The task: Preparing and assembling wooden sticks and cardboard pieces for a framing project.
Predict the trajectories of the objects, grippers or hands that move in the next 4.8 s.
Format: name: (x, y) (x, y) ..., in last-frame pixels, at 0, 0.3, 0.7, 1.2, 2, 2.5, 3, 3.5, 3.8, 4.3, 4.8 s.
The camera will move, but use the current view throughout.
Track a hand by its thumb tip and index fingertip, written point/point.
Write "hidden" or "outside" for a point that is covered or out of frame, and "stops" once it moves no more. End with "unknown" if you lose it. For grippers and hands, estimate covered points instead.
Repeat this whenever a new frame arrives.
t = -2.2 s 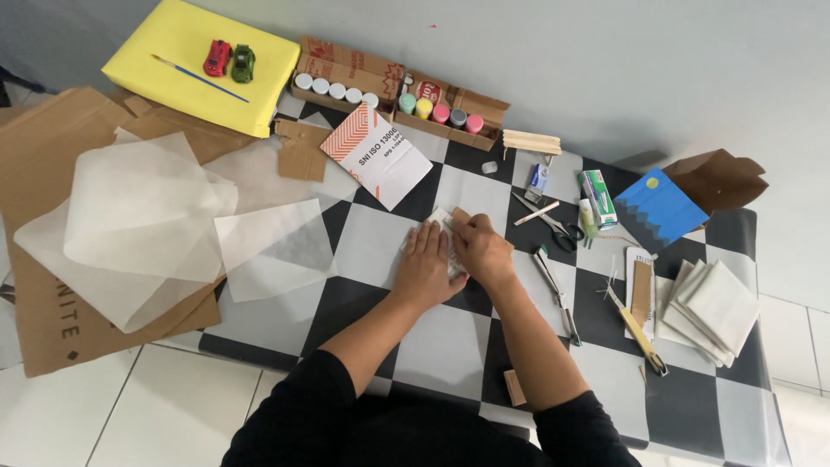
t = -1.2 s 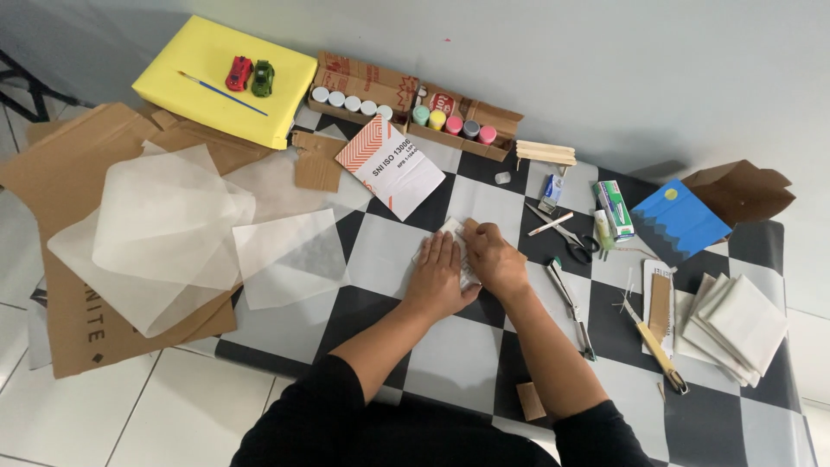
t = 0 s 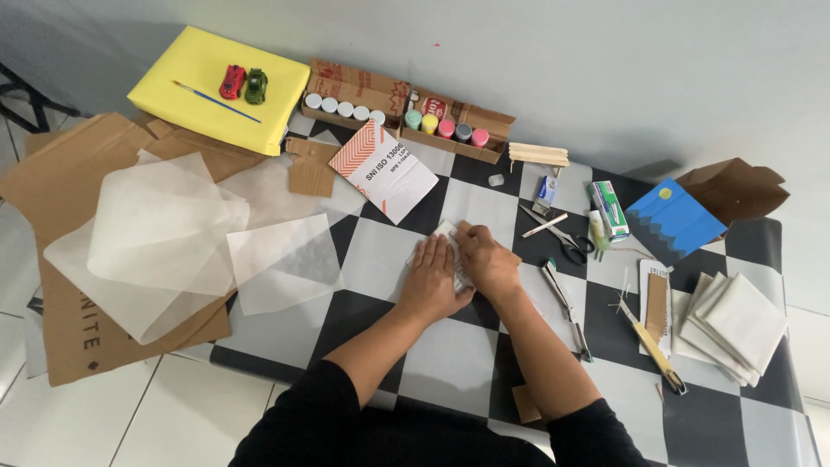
left hand: (470, 292)/(450, 248) (470, 292)/(450, 247) (471, 291)/(450, 248) (470, 291)/(449, 247) (471, 288)/(449, 248) (471, 290)/(448, 248) (470, 288)/(448, 247) (469, 289)/(447, 247) (470, 288)/(448, 247) (471, 289)/(450, 246) (455, 269)/(449, 249)

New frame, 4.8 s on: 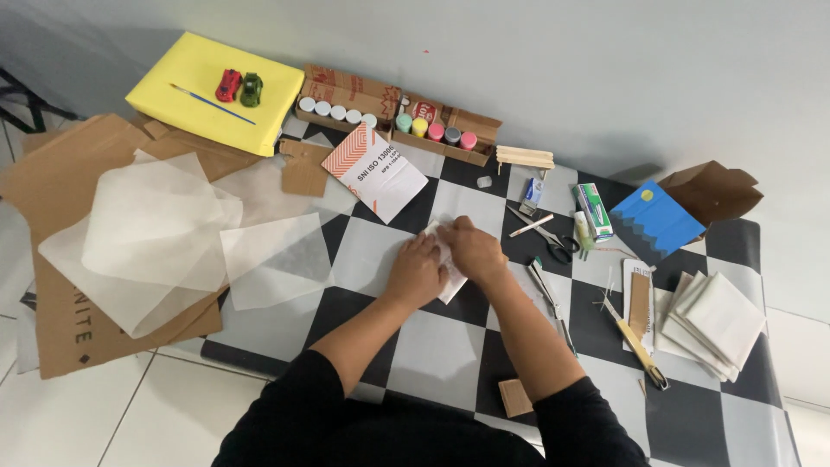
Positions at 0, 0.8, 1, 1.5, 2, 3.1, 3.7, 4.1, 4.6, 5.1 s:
white fabric-wrapped cardboard square: (440, 262) (445, 242) (446, 248) (461, 241) (475, 231) (465, 249) (475, 214) (468, 223) (488, 256) (434, 277)
left hand: (445, 268)/(439, 249) (435, 212)/(432, 210) (434, 216)/(432, 215) (437, 223)/(433, 220) (416, 227)/(424, 217) (440, 233)/(439, 221) (428, 209)/(430, 200) (443, 224)/(440, 217) (474, 224)/(469, 226) (457, 231)/(448, 220)
right hand: (455, 240)/(441, 236) (487, 241)/(497, 215) (483, 242)/(492, 216) (498, 224)/(507, 209) (504, 228)/(507, 225) (499, 231)/(500, 233) (490, 241)/(497, 242) (513, 221)/(517, 217) (523, 237)/(520, 238) (522, 260)/(525, 250)

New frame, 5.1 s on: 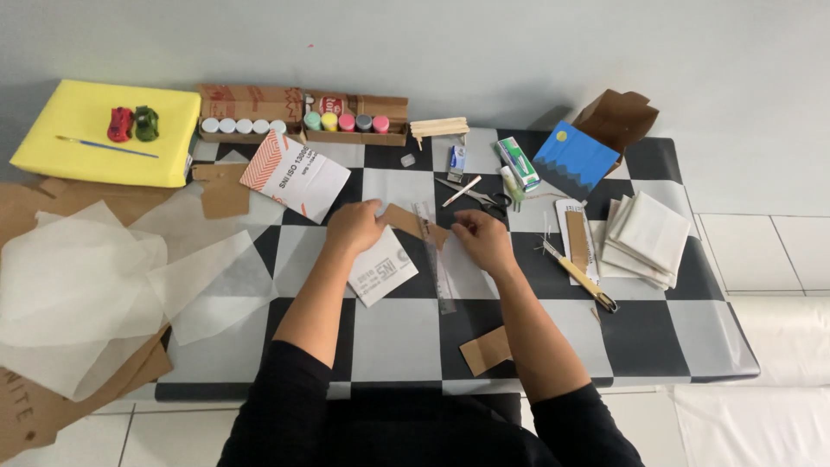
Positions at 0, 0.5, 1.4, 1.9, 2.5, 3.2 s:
white fabric-wrapped cardboard square: (379, 265) (372, 259) (367, 247) stops
clear plastic ruler: (436, 257) (437, 264) (459, 261) (448, 266) (445, 267) (452, 265)
left hand: (388, 215)/(379, 206) (391, 268)/(382, 237) (388, 261)/(398, 235) (402, 254)/(398, 236) stops
right hand: (455, 226)/(457, 216) (414, 228)/(421, 212) (434, 262)/(418, 252) (428, 266)/(421, 251) (427, 265)/(418, 253) (425, 259)/(412, 248)

